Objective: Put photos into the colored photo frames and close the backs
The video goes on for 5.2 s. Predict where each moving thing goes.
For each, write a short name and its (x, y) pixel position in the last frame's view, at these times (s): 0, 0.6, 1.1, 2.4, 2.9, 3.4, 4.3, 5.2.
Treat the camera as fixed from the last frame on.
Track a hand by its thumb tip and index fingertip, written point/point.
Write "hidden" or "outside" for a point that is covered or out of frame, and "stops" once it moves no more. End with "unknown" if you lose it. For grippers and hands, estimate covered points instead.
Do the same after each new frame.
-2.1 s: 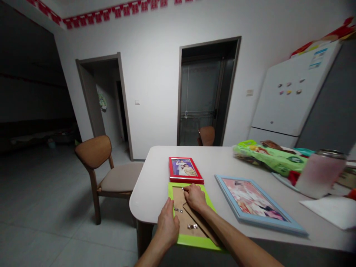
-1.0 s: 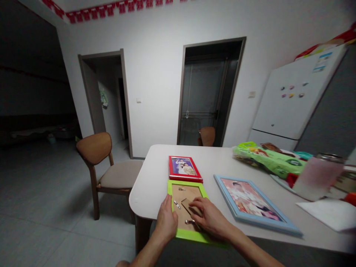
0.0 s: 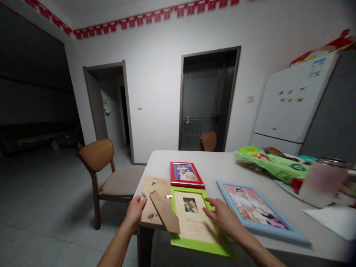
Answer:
brown backing board with stand: (158, 202) (153, 207) (149, 207) (149, 207) (149, 207) (149, 207) (149, 207) (194, 213)
blue portrait photo with cream backing sheet: (194, 217) (198, 216) (194, 206) (171, 213) (172, 188) (207, 214) (198, 219) hidden
left hand: (149, 198)/(149, 202) (144, 206)/(142, 195) (212, 230)/(217, 211) (171, 243)/(177, 219) (164, 198)/(166, 192) (187, 225)/(180, 207) (181, 250)/(175, 216) (188, 239)/(186, 215)
right hand: (205, 207)/(205, 199) (216, 211)/(215, 198) (209, 203)/(213, 191) (196, 211)/(192, 203) (190, 209)/(186, 206) (214, 205)/(209, 200) (204, 205)/(207, 205) (209, 231)/(201, 213)

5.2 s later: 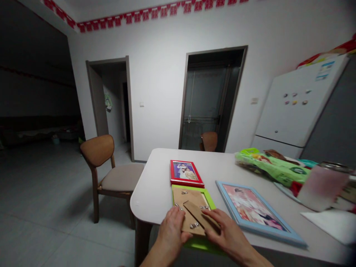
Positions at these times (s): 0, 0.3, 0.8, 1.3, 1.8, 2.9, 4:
lime green photo frame: (196, 217) (195, 214) (195, 214) (195, 214) (193, 215) (194, 215) (205, 198)
brown backing board with stand: (193, 210) (195, 212) (193, 213) (193, 213) (193, 213) (193, 213) (203, 197)
left hand: (186, 234)/(184, 212) (193, 234)/(191, 224) (194, 253)/(189, 229) (193, 248)/(188, 222) (194, 254)/(186, 219) (192, 252)/(188, 225) (212, 224)/(210, 213)
right hand: (207, 227)/(199, 210) (210, 229)/(203, 219) (208, 210)/(205, 210) (209, 210)/(206, 213) (185, 192)/(185, 195) (185, 213)/(182, 217) (216, 217)/(204, 214)

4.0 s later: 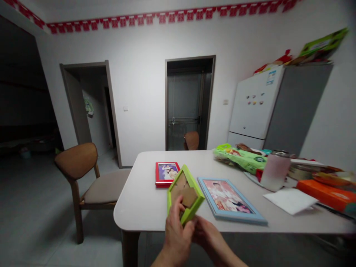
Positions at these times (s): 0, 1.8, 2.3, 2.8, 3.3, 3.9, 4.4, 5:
lime green photo frame: (185, 197) (227, 197) stops
large red photo frame: (167, 172) (164, 185) (177, 213) (178, 217) stops
purple wedding photo with cream backing sheet: (167, 172) (165, 185) hidden hidden hidden hidden hidden hidden
left hand: (189, 221)/(188, 211) (156, 192)/(154, 188) (196, 247)/(199, 224) (200, 246)/(205, 233) (164, 223)/(160, 204) (160, 222)/(160, 204) (159, 223)/(159, 204) (161, 221)/(160, 203)
right hand: (195, 213)/(185, 212) (164, 203)/(162, 194) (188, 204)/(182, 200) (193, 213)/(188, 208) (189, 207)/(186, 207) (160, 206)/(160, 209) (171, 198)/(169, 194) (177, 227)/(173, 220)

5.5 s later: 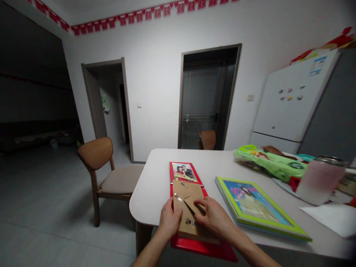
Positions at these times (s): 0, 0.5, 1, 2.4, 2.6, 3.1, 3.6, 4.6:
brown backing board with stand: (192, 209) (155, 203) (153, 206) (148, 205) stops
purple wedding photo with cream backing sheet: hidden (195, 217) (199, 216) (170, 210) (171, 210) (173, 192) (206, 212) (197, 214)
left hand: (179, 209)/(177, 198) (147, 196)/(148, 198) (149, 203)/(146, 191) (155, 220)/(155, 208) (158, 219)/(158, 207) (172, 210)/(176, 194) (182, 212)/(177, 198) (174, 243)/(171, 211)
right hand: (197, 213)/(193, 204) (208, 210)/(207, 201) (214, 208)/(213, 195) (206, 205)/(204, 196) (190, 206)/(188, 197) (182, 190)/(178, 189) (213, 203)/(206, 192) (202, 200)/(204, 198)

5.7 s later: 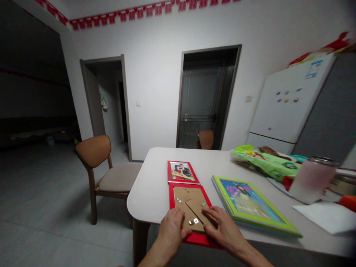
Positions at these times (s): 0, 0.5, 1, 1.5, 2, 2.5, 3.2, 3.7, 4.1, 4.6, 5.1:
large red photo frame: (193, 213) (191, 211) (192, 211) (191, 210) (190, 210) (188, 211) (190, 214) (191, 213) (206, 187) (254, 197) (253, 196)
left hand: (189, 231)/(187, 215) (192, 246)/(187, 222) (192, 246)/(185, 223) (192, 244)/(185, 222) (191, 245)/(184, 225) (190, 248)/(184, 223) (192, 255)/(183, 218) (196, 249)/(199, 224) (208, 205)/(205, 196) (240, 212)/(240, 199) (193, 201)/(189, 188)
right hand: (208, 224)/(201, 211) (203, 213)/(199, 207) (204, 209)/(200, 206) (197, 233)/(189, 231) (195, 223)/(185, 218) (179, 210)/(174, 207) (183, 189)/(185, 191) (199, 190)/(195, 191) (207, 206)/(197, 203) (272, 196)/(269, 191) (221, 186)/(217, 178)

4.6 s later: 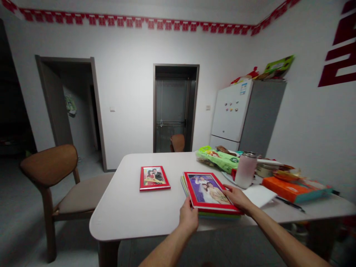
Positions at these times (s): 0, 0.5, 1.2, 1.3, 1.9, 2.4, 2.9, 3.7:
small red photo frame with couple photo: (154, 177) (154, 177) (154, 200) (154, 205) (139, 195) (145, 205) (148, 210) (149, 212)
left hand: (198, 207)/(198, 196) (161, 206)/(158, 194) (165, 233)/(161, 207) (172, 239)/(169, 213) (137, 199)/(128, 188) (129, 230)/(124, 216) (140, 239)/(140, 223) (143, 241)/(141, 218)
right hand: (221, 188)/(220, 184) (185, 186)/(182, 180) (168, 222)/(159, 213) (174, 217)/(167, 211) (152, 207)/(151, 195) (151, 226)/(148, 214) (153, 224)/(147, 224) (161, 202)/(159, 205)

